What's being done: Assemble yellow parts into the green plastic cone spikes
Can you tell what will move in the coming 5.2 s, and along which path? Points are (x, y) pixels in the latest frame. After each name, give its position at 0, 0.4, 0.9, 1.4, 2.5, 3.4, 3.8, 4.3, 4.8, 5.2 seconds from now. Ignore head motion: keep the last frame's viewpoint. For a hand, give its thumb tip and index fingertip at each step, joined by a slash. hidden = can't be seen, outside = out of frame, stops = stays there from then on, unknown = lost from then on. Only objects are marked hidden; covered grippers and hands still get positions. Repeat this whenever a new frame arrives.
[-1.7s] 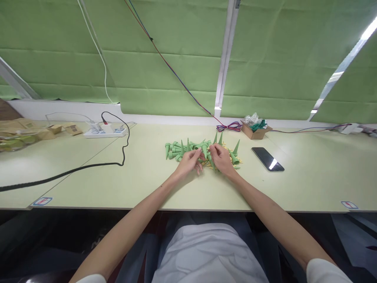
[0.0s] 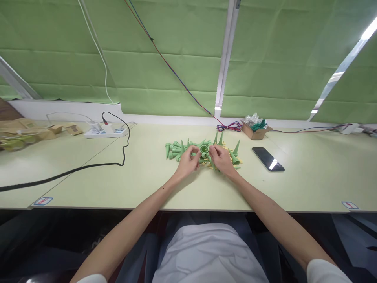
green plastic cone spike: (204, 149) (201, 154) (202, 148) (205, 149) (204, 160) (206, 152) (205, 148) (201, 156) (201, 149) (204, 151)
left hand: (204, 151)/(201, 154) (203, 148)/(204, 155) (207, 153)/(202, 157) (208, 160)/(205, 156) (206, 152)/(202, 160) (209, 158)/(203, 158) (205, 153)/(201, 156) (203, 148)/(204, 157) (207, 155)/(203, 161) (207, 157)/(205, 155)

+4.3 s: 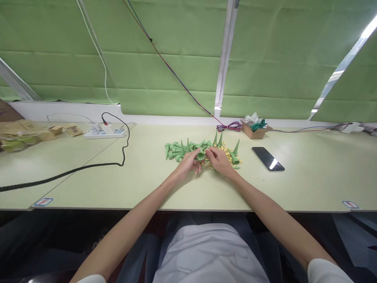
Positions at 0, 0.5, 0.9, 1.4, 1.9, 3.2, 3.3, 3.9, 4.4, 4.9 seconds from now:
green plastic cone spike: (201, 156) (201, 149) (204, 151) (205, 150) (206, 161) (202, 151) (201, 151) (202, 155) (203, 157) (203, 151)
left hand: (203, 148)/(204, 157) (207, 155)/(202, 161) (207, 157)/(205, 155) (204, 152)/(200, 156) (206, 154)/(201, 157) (200, 145)/(202, 158) (200, 145)/(203, 158) (202, 148)/(202, 157) (205, 152)/(201, 160) (209, 158)/(205, 160)

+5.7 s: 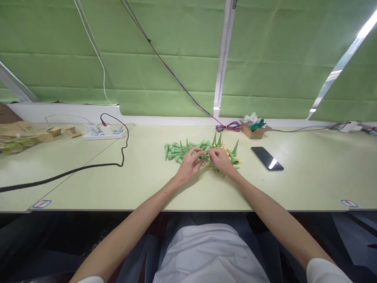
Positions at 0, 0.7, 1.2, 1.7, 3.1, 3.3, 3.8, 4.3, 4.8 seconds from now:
green plastic cone spike: (205, 153) (208, 161) (206, 154) (205, 151) (201, 147) (202, 149) (204, 150) (202, 147) (201, 147)
left hand: (205, 160)/(208, 156) (206, 153)/(203, 161) (208, 159)/(203, 154) (206, 156)/(203, 153) (207, 156)/(205, 159) (207, 157)/(206, 156) (205, 154)/(205, 151) (203, 152)/(203, 154) (203, 151)/(204, 158)
right hand: (207, 149)/(216, 160) (208, 147)/(211, 158) (209, 147)/(214, 160) (210, 146)/(212, 159) (205, 150)/(212, 162) (206, 149)/(212, 162) (207, 148)/(211, 162) stops

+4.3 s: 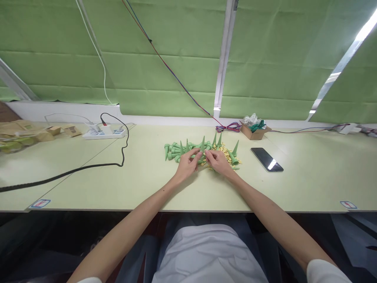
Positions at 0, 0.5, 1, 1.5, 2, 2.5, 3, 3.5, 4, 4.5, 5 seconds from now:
left hand: (203, 153)/(203, 155) (203, 152)/(204, 158) (203, 152)/(200, 160) (202, 152)/(200, 159) (204, 155)/(201, 160) (204, 155)/(200, 162) (205, 153)/(201, 160) (205, 153)/(205, 159) stops
right hand: (205, 150)/(210, 163) (204, 153)/(208, 163) (203, 156)/(209, 163) (203, 154)/(208, 163) (203, 152)/(209, 164) (204, 152)/(208, 164) (203, 155)/(206, 164) (200, 156)/(210, 162) (197, 159)/(209, 164) stops

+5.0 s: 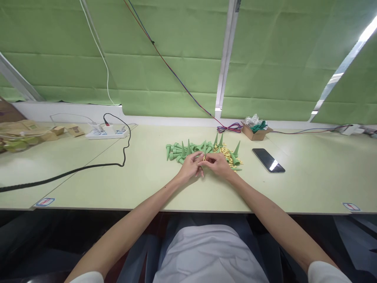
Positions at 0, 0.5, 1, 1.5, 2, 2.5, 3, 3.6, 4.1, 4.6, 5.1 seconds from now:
green plastic cone spike: (203, 152) (203, 152) (203, 151) (203, 150) (203, 151) (201, 154) (202, 159) (205, 159) stops
left hand: (207, 154)/(207, 158) (207, 154)/(208, 158) (205, 152)/(201, 162) (204, 151)/(202, 161) (205, 152)/(206, 158) (207, 152)/(204, 158) (203, 150)/(199, 157) (205, 151)/(202, 157) stops
right hand: (199, 162)/(210, 166) (199, 162)/(211, 166) (198, 161)/(209, 165) (198, 161)/(209, 165) (198, 161)/(209, 165) (200, 158)/(211, 163) (204, 150)/(211, 163) (204, 150)/(207, 164) (205, 151)/(204, 162) stops

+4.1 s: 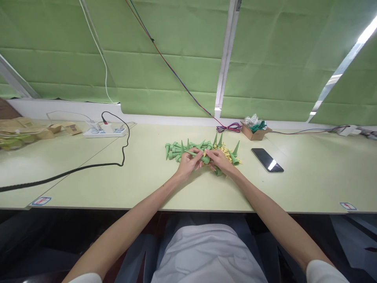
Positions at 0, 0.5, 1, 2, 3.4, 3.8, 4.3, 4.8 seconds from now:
green plastic cone spike: (205, 159) (206, 159) (205, 159) (198, 154) (199, 170) stops
small yellow part: (204, 154) (204, 154) (204, 154) (200, 156) (204, 171) stops
left hand: (205, 152)/(203, 156) (204, 153)/(202, 157) (204, 152)/(202, 156) (198, 146)/(198, 152) (200, 158)/(201, 160) (200, 154)/(201, 157) (201, 152)/(201, 159) (199, 150)/(199, 159)
right hand: (205, 150)/(203, 162) (205, 151)/(204, 162) (204, 152)/(204, 160) (201, 158)/(201, 157) (203, 163)/(202, 164) (203, 165)/(201, 165) (203, 164)/(202, 166) (204, 160)/(203, 161)

